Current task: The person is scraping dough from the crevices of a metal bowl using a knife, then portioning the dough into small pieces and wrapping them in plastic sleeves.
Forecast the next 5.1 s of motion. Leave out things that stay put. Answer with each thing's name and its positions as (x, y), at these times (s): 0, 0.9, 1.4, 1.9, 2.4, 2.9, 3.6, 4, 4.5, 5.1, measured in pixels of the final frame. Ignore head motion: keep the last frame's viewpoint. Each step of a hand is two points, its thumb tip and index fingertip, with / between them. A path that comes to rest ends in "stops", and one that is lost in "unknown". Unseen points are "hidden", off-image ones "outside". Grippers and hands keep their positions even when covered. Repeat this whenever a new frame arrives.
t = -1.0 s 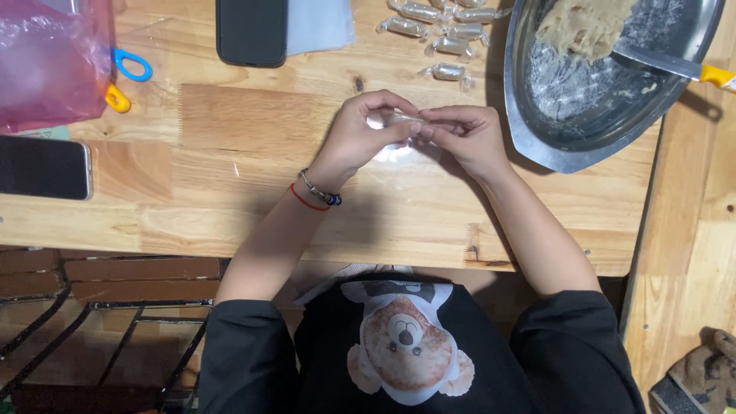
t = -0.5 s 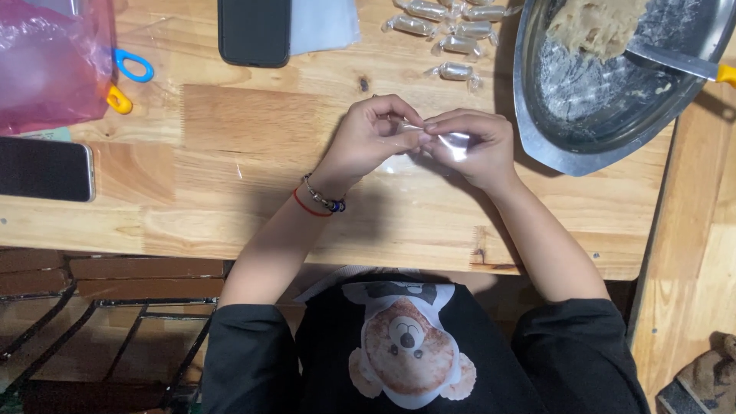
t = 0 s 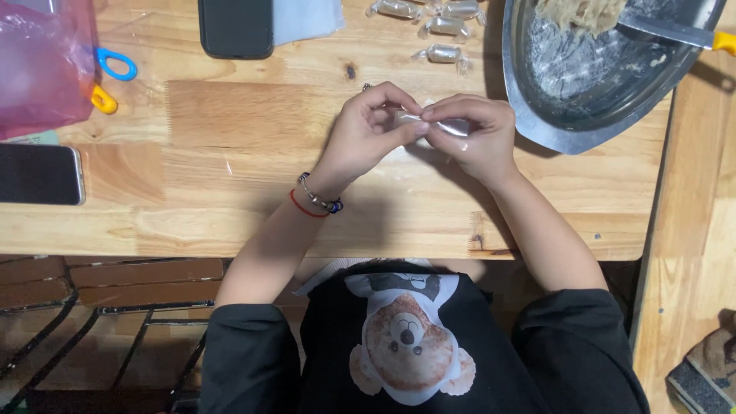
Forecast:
dough piece in clear plastic wrapper: (421, 121) (425, 119) (427, 117) (434, 120) (431, 115) (420, 107) (426, 121) (427, 107) (430, 109) (431, 114)
left hand: (424, 128)/(420, 107) (413, 127)/(425, 130) (429, 144)/(431, 133) (434, 144)/(439, 115) (428, 131)/(429, 87) (415, 121)/(419, 98) (420, 137)/(427, 113) (409, 122)/(417, 94) (416, 124)/(424, 98) (421, 135)/(426, 106)
right hand: (418, 126)/(426, 117) (431, 125)/(444, 112) (438, 122)/(448, 108) (435, 118)/(447, 105) (438, 123)/(448, 110) (431, 123)/(440, 105) (428, 133)/(434, 109) (483, 87)/(450, 80) (448, 119)/(441, 86) (438, 127)/(432, 97)

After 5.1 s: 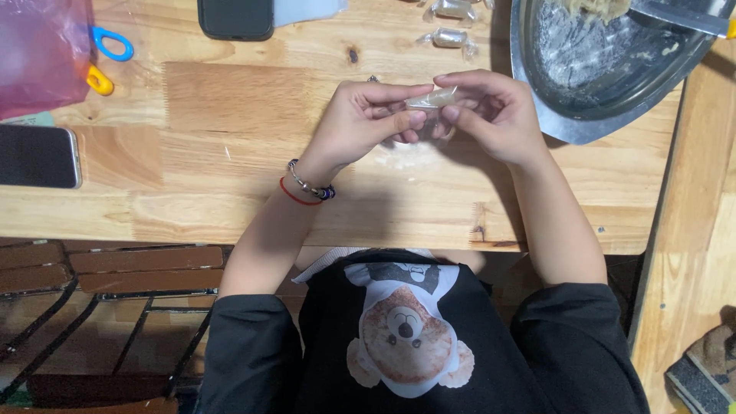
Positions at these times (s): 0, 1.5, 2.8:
right hand: (442, 112)/(436, 81) (453, 105)/(447, 84) (451, 115)/(451, 88)

